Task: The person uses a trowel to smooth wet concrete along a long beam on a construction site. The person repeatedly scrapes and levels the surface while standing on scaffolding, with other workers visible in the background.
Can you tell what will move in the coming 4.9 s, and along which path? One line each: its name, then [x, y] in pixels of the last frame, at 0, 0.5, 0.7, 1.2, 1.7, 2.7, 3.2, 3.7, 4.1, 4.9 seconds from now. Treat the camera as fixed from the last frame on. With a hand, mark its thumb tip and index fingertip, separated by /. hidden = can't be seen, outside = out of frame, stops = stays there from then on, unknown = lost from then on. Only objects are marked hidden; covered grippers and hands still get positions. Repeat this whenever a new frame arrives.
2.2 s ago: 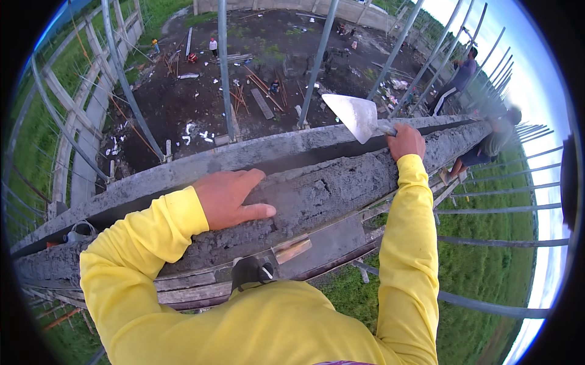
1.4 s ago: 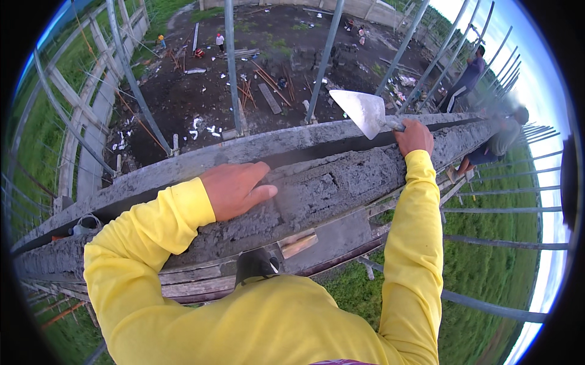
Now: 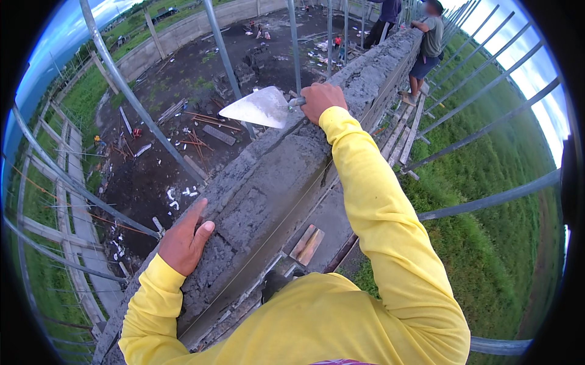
left hand: [211, 225]/[204, 208] [215, 231]/[202, 210] [213, 230]/[201, 209] [212, 231]/[200, 211] [214, 231]/[200, 211] [211, 227]/[200, 224] [203, 219]/[195, 227] [213, 228]/[192, 235] [205, 221]/[189, 230] [219, 227]/[198, 234]

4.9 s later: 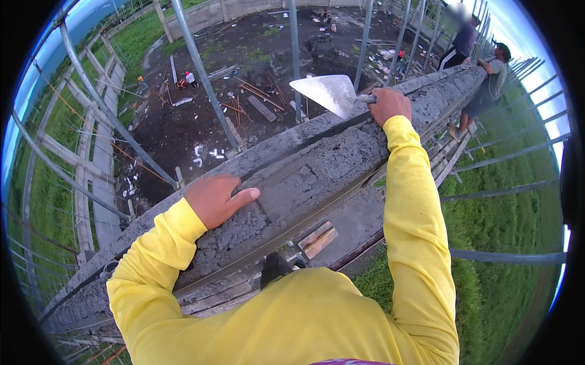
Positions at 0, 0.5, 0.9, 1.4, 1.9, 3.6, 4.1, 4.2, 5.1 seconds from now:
left hand: [255, 193]/[230, 194] [257, 185]/[236, 198] [256, 180]/[243, 184] [260, 189]/[236, 196] [252, 180]/[239, 180] unknown

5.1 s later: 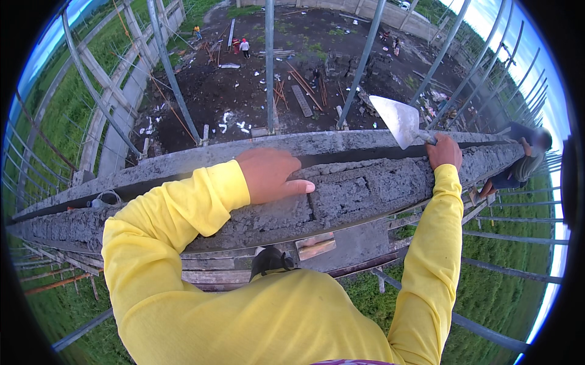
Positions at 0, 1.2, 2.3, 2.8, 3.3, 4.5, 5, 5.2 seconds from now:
pointed metal trowel: [403, 120] [404, 118] [395, 118] [393, 117] [392, 118] [410, 128] [415, 128] [415, 127]
left hand: [310, 189]/[287, 175] [308, 180]/[288, 177] [299, 170]/[293, 165] [296, 166]/[282, 165] [294, 173]/[280, 168] [281, 201]/[295, 177] [289, 198]/[300, 178] [289, 198]/[300, 179]
right hand: [428, 143]/[435, 138] [429, 142]/[435, 138] [425, 143]/[428, 140] [423, 142]/[426, 139] [422, 144]/[426, 141] [432, 147]/[440, 149] stops

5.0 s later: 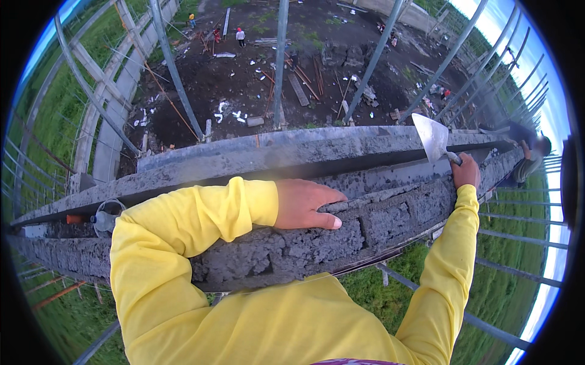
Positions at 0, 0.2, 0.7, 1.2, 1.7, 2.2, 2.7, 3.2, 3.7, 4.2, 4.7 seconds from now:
left hand: [339, 225]/[340, 197] [340, 225]/[340, 198] [339, 224]/[339, 196] [338, 224]/[339, 196] [339, 224]/[338, 196] [339, 224]/[339, 195] [337, 225]/[338, 195] [334, 228]/[330, 198] [332, 227]/[330, 198] [332, 227]/[329, 196] [334, 229]/[326, 200]

